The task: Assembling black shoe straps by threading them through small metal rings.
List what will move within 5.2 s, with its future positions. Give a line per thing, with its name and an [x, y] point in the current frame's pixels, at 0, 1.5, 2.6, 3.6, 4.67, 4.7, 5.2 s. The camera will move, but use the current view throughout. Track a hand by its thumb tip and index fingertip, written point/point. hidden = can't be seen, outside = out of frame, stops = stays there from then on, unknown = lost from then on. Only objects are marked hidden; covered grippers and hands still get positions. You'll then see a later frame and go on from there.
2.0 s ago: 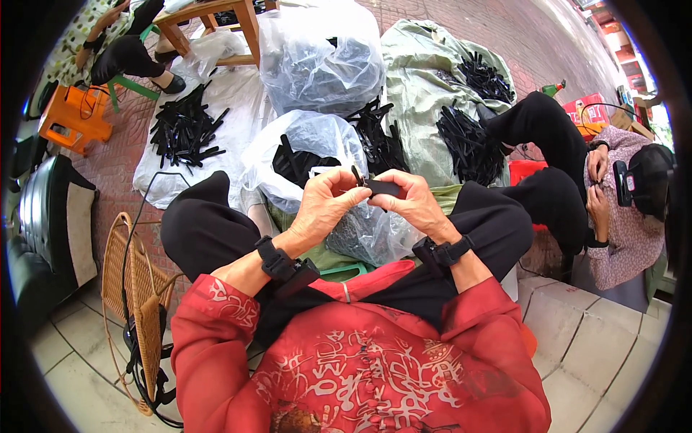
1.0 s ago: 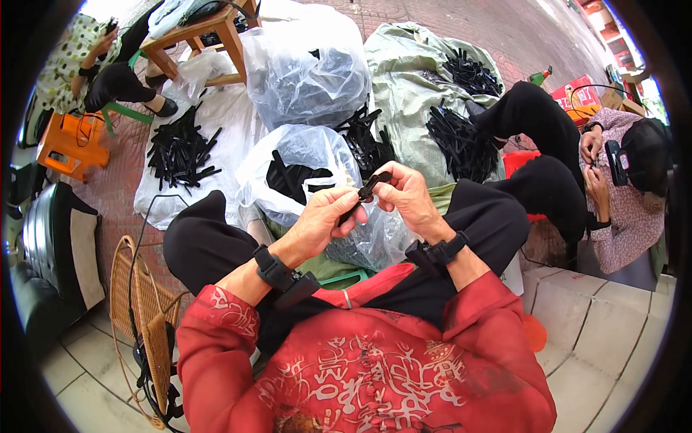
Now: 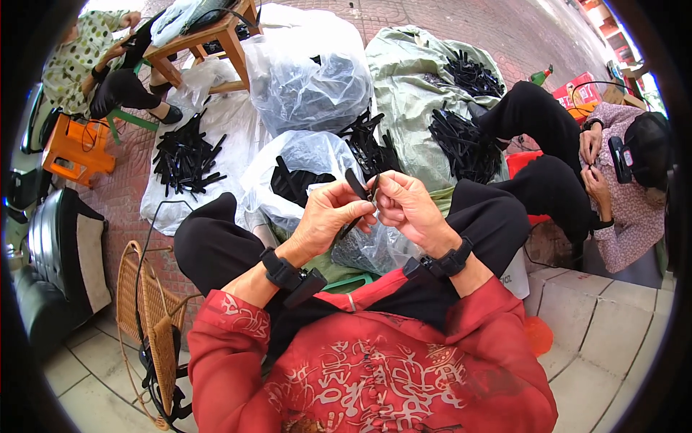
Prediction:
black shoe strap: [361, 196] [361, 191] [361, 189] [371, 196] stops
left hand: [366, 203]/[369, 196] [369, 200]/[372, 189] [366, 199]/[368, 197] [369, 210]/[367, 208] stops
right hand: [387, 175]/[373, 185] [382, 183]/[382, 186] [381, 195]/[377, 189] [383, 206]/[380, 197] [388, 185]/[390, 191] [387, 186]/[390, 192] [379, 198]/[386, 200]

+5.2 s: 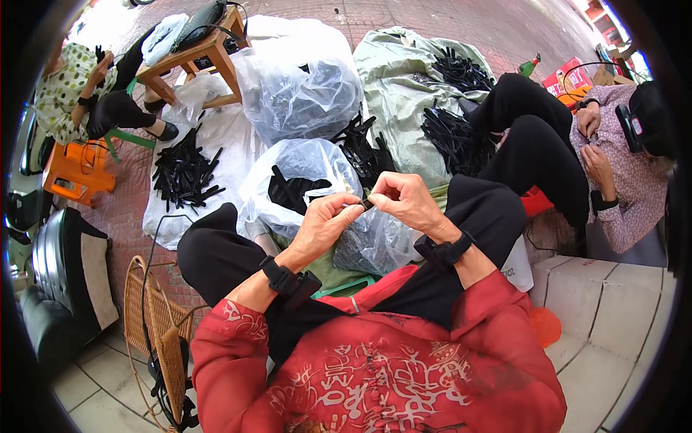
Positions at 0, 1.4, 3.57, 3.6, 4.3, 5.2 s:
black shoe strap: [367, 201] [377, 177] hidden hidden hidden hidden
white plastic bag of black straps: [297, 186] [297, 186] [281, 189] [283, 188] [279, 193] [285, 190]
left hand: [360, 209]/[365, 211] [339, 218]/[344, 220] [247, 182]/[218, 178] [248, 181]/[221, 176] [225, 180]/[230, 171] [228, 199]/[235, 192]
right hand: [373, 200]/[380, 201] [372, 178]/[375, 179] [336, 192]/[334, 191] [338, 191]/[336, 192] [310, 203]/[306, 197] [316, 195]/[314, 191]

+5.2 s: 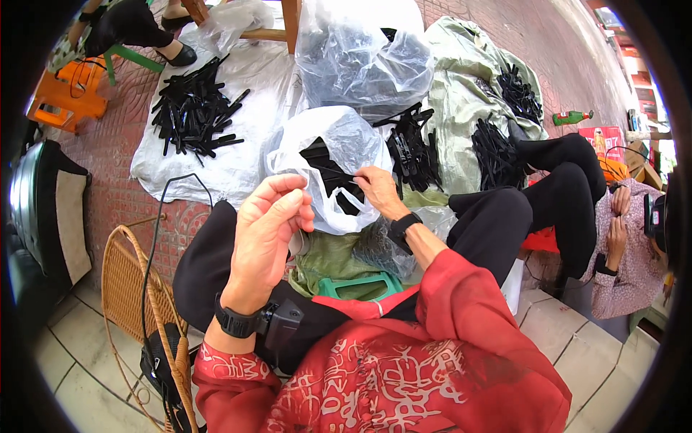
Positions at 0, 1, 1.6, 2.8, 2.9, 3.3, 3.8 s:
black shoe strap: hidden [461, 260] [399, 217] [407, 232] [404, 238] [414, 239] [405, 242]
clear plastic bag of metal rings: [394, 245] [409, 238] [405, 240] [414, 245] [418, 250] [426, 237] [429, 242]
left hand: [296, 193]/[303, 181] [467, 250]/[468, 242] [409, 203]/[409, 203] [421, 226]/[420, 225] [415, 240]/[415, 238] [419, 242]/[418, 241] [413, 236]/[413, 238]
right hand: [359, 179]/[357, 174] [433, 247]/[434, 250] [409, 249]/[409, 251] [416, 268]/[412, 249] [406, 271]/[400, 251] [414, 252]/[411, 245] [437, 253]/[431, 248]

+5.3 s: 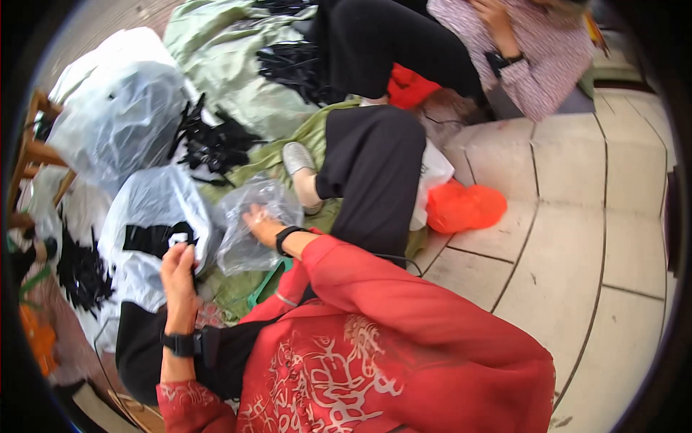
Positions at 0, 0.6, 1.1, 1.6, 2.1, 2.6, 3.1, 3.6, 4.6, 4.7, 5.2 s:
black shoe strap: [192, 265] [187, 241] [189, 250] [195, 254] [202, 237] [201, 237] [198, 234] [200, 233] stops
clear plastic bag of metal rings: [257, 225] [270, 222] [272, 214] [270, 238] stops
small metal ring: hidden hidden hidden hidden [215, 168] [193, 178] [195, 178] [196, 188] [203, 197] [203, 198] [200, 211]
left hand: [188, 250]/[190, 249] [175, 228]/[186, 230] [177, 240]/[191, 240] [188, 248]/[196, 239] [189, 232]/[208, 221] [194, 230]/[205, 220] [194, 227]/[204, 222] [196, 226]/[205, 223] [211, 232]/[195, 220] [213, 233]/[197, 226] [215, 232]/[201, 225]
right hand: [252, 227]/[246, 219] [266, 222]/[267, 216] [268, 212]/[265, 213] [250, 235]/[249, 233] [221, 168]/[209, 162] [198, 174]/[188, 170] [202, 170]/[193, 165] [204, 177]/[193, 175] [208, 185]/[199, 183] [207, 187]/[198, 185] [207, 204]/[196, 201]

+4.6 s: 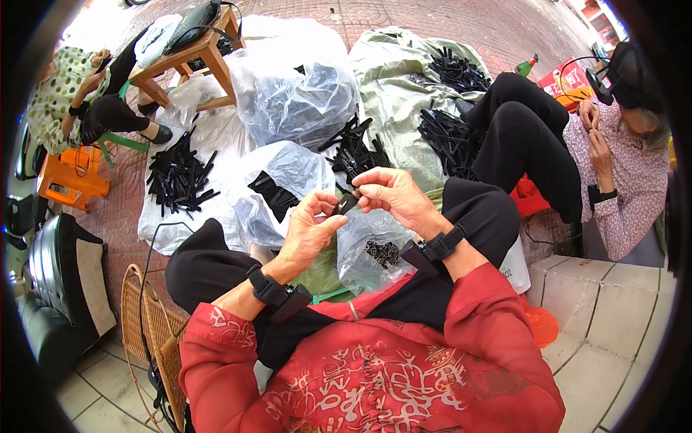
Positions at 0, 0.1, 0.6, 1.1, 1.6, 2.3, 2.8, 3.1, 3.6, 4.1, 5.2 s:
black shoe strap: [338, 212] [339, 213] [340, 213] [343, 226] [344, 229] [346, 224] [347, 226] [350, 219] [355, 221] [359, 215] [356, 229]
small metal ring: [356, 192] [356, 192] [349, 200] [358, 205] [361, 204] [362, 207] [361, 212] [353, 218] [354, 223] [356, 219] [354, 232]
left hand: [346, 219]/[338, 204] [348, 221]/[338, 208] [349, 221]/[340, 210] [349, 227]/[351, 211] [347, 232]/[350, 213] [343, 226]/[348, 226] [346, 225]/[349, 229] [348, 223]/[353, 225] [349, 226]/[353, 233] [352, 219]/[353, 230] [351, 234]/[348, 242]
right hand: [366, 185]/[357, 180] [366, 186]/[356, 181] [359, 197]/[348, 191] [364, 203]/[353, 196] [367, 207]/[359, 201] [369, 209]/[360, 200] [369, 212]/[360, 203] [360, 219]/[352, 211] [361, 225]/[353, 214] [358, 222]/[355, 208] [363, 235]/[357, 222]

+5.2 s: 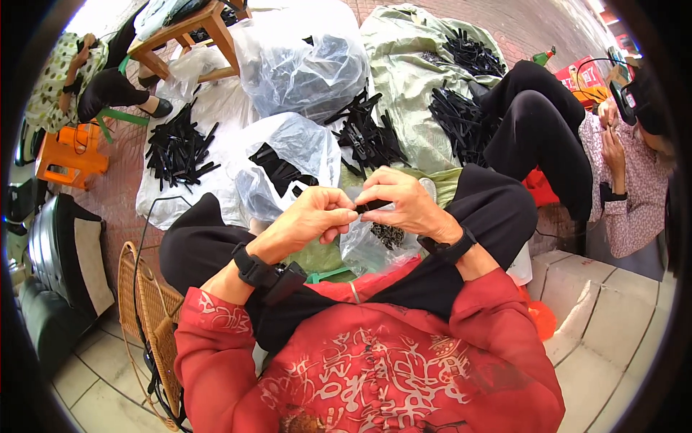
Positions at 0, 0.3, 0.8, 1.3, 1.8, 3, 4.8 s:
left hand: [356, 213]/[353, 220] [353, 215]/[354, 215] [360, 213]/[356, 220] [360, 215]/[357, 222] [353, 217]/[360, 217] [356, 207]/[360, 209] [357, 205]/[363, 200]

